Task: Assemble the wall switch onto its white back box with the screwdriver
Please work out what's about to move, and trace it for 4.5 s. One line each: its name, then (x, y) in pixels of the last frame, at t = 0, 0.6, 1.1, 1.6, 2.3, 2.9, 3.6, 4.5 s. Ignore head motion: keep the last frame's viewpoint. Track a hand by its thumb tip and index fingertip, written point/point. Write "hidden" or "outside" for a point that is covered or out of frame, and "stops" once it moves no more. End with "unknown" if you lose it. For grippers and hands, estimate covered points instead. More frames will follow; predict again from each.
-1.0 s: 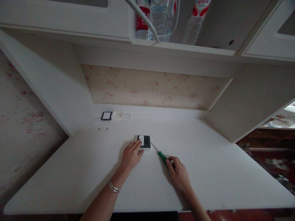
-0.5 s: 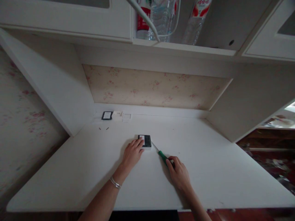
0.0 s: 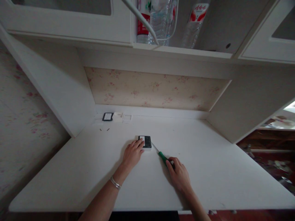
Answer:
wall switch on white back box: (145, 142) (142, 145) (135, 146) (137, 146) (138, 148) stops
white switch rocker button: hidden hidden (126, 122) (129, 123) (132, 125) (143, 143) (143, 147) (141, 147)
left hand: (143, 150)/(146, 142) (139, 153)/(142, 145) (133, 154)/(129, 138) (133, 155)/(131, 138) (134, 157)/(133, 139) (136, 158)/(135, 141) stops
right hand: (168, 162)/(168, 161) (169, 162)/(169, 161) (149, 133)/(148, 134) unknown

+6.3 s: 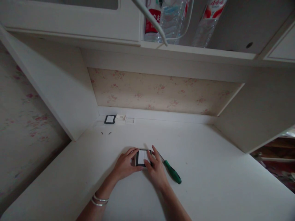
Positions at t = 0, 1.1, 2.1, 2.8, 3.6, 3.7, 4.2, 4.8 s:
right hand: (147, 161)/(146, 151) (152, 156)/(151, 151) stops

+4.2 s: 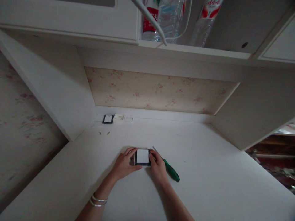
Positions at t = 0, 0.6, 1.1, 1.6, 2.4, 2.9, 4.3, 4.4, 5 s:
white switch cover frame: (129, 120) (129, 120) (129, 120) (129, 120) (129, 120) (130, 120) (146, 157) (145, 157) (145, 161)
left hand: (139, 167)/(139, 149) (139, 167)/(139, 149) (139, 167)/(138, 149) (139, 167)/(138, 148) (133, 134)/(133, 134) (131, 127)/(131, 122) (145, 165)/(150, 159) (141, 160)/(144, 153) (140, 166)/(139, 151)
right hand: (151, 155)/(149, 152) (151, 155)/(149, 151) (151, 155)/(149, 151) (151, 156)/(149, 152) (154, 186)/(151, 190) (157, 179)/(154, 185) (154, 164)/(154, 154) (152, 165)/(152, 154) (151, 168)/(151, 159)

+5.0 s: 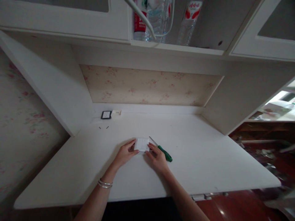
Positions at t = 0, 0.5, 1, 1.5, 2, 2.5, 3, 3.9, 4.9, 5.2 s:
wall switch on white back box: (142, 146) (142, 145) (142, 146) (143, 147) (143, 149) (143, 148) (143, 149) (143, 149) (142, 151) (141, 152)
left hand: (138, 151)/(137, 140) (138, 151)/(138, 140) (138, 152)/(138, 140) (139, 152)/(139, 141) (139, 156)/(139, 140) (140, 157)/(138, 141) (140, 157)/(139, 141) (140, 156)/(140, 141) (135, 144)/(137, 142) (136, 144)/(137, 143)

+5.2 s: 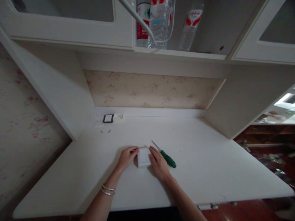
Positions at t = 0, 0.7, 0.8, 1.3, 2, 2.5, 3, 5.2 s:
wall switch on white back box: (144, 158) (144, 158) (144, 158) (142, 158) (142, 156) (143, 159) (143, 156) (196, 133)
white switch cover frame: (144, 156) (144, 156) (144, 156) (142, 156) (142, 156) (143, 158) (143, 156) (197, 131)
left hand: (138, 149)/(140, 148) (138, 149)/(140, 148) (138, 149)/(140, 148) (137, 168)/(139, 146) (139, 168)/(140, 147) (139, 168)/(140, 147) (142, 169)/(138, 146) unknown
right hand: (151, 156)/(149, 148) (153, 154)/(150, 147) (153, 154)/(151, 147) (147, 169)/(150, 149) (148, 163)/(148, 149) (150, 156)/(148, 148) (150, 160)/(152, 149) (196, 136)/(195, 133)

